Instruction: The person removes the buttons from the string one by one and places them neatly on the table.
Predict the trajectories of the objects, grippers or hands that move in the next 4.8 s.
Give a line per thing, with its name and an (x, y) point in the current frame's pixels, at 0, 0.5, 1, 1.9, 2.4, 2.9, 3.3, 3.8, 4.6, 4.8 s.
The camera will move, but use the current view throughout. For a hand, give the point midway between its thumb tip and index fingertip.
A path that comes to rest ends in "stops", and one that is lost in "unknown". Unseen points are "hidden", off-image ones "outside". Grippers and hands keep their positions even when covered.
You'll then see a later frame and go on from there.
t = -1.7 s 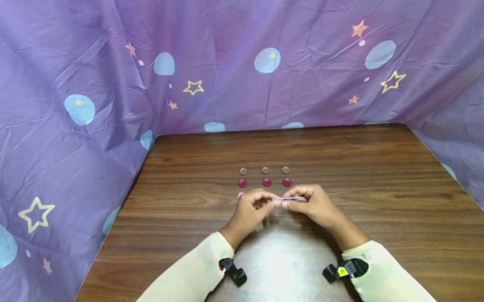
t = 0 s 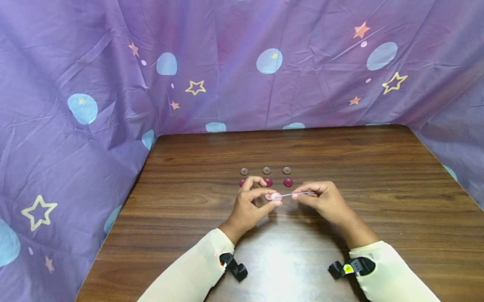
light pink button: (276, 197) (278, 194) (284, 195) (286, 194) (288, 193) (288, 190) (289, 192) (293, 195) stops
purple string: (299, 194) (304, 190) (313, 191) (318, 189) (320, 188) (325, 184) (332, 181) stops
left hand: (284, 198) (286, 195) (292, 195) (293, 193) (295, 193) (295, 191) (296, 192) (300, 193) stops
right hand: (299, 195) (303, 191) (316, 189) (320, 189) (322, 188) (329, 185) (336, 181) stops

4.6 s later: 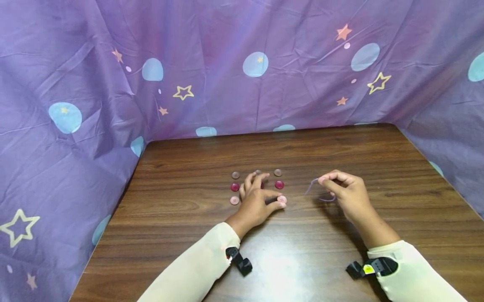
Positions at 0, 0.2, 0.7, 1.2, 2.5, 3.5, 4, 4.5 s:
left hand: (290, 199) (290, 198) (290, 199) (289, 198) (286, 194) (250, 183) (231, 185) (226, 184)

